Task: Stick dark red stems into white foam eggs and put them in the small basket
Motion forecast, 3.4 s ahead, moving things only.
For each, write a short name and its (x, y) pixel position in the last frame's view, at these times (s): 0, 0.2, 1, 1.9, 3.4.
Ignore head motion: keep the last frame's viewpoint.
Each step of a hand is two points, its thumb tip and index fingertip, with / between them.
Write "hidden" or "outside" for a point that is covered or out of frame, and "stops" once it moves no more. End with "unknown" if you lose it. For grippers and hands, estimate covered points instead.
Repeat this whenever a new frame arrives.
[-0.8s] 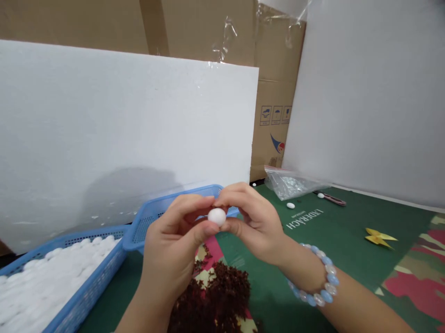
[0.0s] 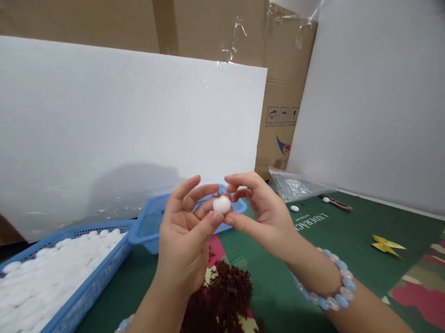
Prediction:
white foam egg with dark red stem: (222, 204) (213, 200) (220, 214) (227, 214) (235, 219)
left hand: (222, 205)/(198, 178) (213, 203)/(189, 178) (223, 218)/(199, 179) (227, 215)/(222, 205) (221, 223)/(238, 219)
right hand: (223, 214)/(223, 185) (224, 213)/(223, 184) (217, 217)/(218, 209) (230, 217)/(222, 211) (244, 218)/(241, 162)

